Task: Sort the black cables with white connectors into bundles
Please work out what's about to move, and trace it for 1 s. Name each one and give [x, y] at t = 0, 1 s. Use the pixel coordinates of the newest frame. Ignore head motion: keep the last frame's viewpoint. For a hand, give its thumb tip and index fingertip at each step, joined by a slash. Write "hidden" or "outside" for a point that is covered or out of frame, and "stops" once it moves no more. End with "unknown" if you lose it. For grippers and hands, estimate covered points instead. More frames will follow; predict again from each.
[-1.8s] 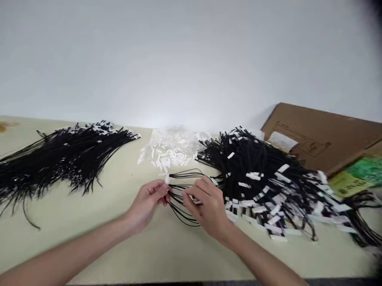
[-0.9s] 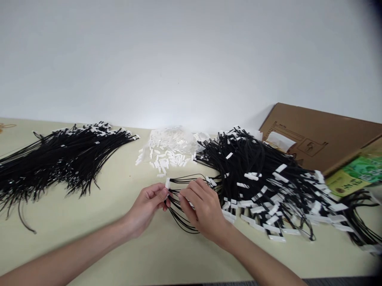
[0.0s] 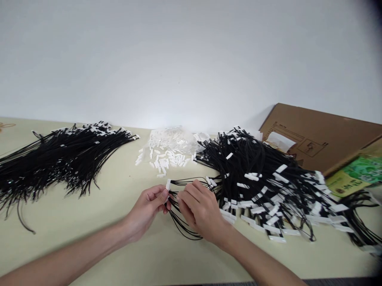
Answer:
black cable harness with white connectors: [185, 207] [196, 185]
left hand: [170, 191]/[173, 200] [163, 186]/[164, 188]
right hand: [180, 200]/[181, 206] [255, 163]/[241, 178]

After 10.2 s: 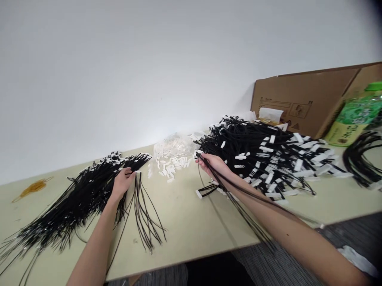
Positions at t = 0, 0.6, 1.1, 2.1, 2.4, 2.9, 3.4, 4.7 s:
black cable bundle with white connectors: [230, 195] [200, 204] [197, 206] [194, 213] [194, 215] [191, 219] [188, 222] [189, 217]
loose black cables with small white connector: hidden [115, 216] [122, 206] stops
right hand: [202, 155]/[201, 157] [189, 166]/[189, 169] [184, 172]/[185, 176] [180, 184]/[180, 188] [179, 188]/[180, 194] [177, 181]/[174, 182] [175, 181]/[173, 181] [183, 191]/[179, 192]

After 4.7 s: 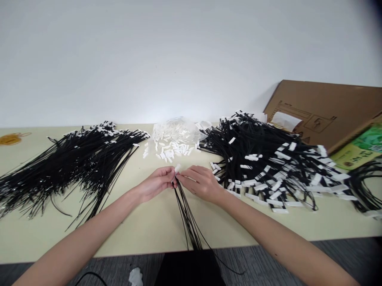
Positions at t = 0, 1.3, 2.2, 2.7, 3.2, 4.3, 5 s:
black cable bundle with white connectors: [185, 208] [185, 206] [185, 203] [186, 206] [186, 208] [186, 205] [183, 197]
right hand: [183, 179]/[178, 179] [215, 149]/[211, 145] [192, 173]/[192, 174] [190, 174]/[188, 175] [189, 174]/[186, 177] [190, 171]/[183, 171] [207, 155]/[205, 158]

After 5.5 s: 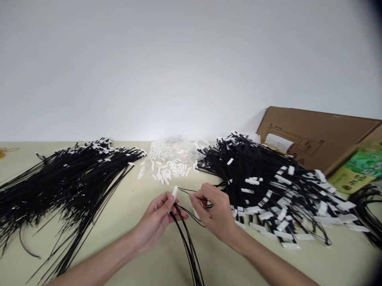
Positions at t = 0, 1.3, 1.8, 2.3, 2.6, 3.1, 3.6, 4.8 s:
right hand: [194, 196]/[196, 206] [194, 195]/[193, 207] [190, 201]/[190, 210] [190, 203]/[183, 196] [184, 210]/[180, 209] [185, 210]/[180, 209] [222, 170]/[219, 175] [195, 196]/[196, 200]

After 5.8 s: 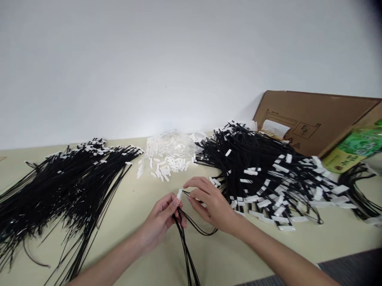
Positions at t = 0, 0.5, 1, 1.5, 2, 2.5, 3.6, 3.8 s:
right hand: [192, 199]/[191, 203] [192, 200]/[190, 206] [185, 217]/[178, 216] [184, 215]/[180, 214] [186, 213]/[180, 213] [240, 151]/[237, 148] [196, 193]/[198, 201] [195, 193]/[201, 202]

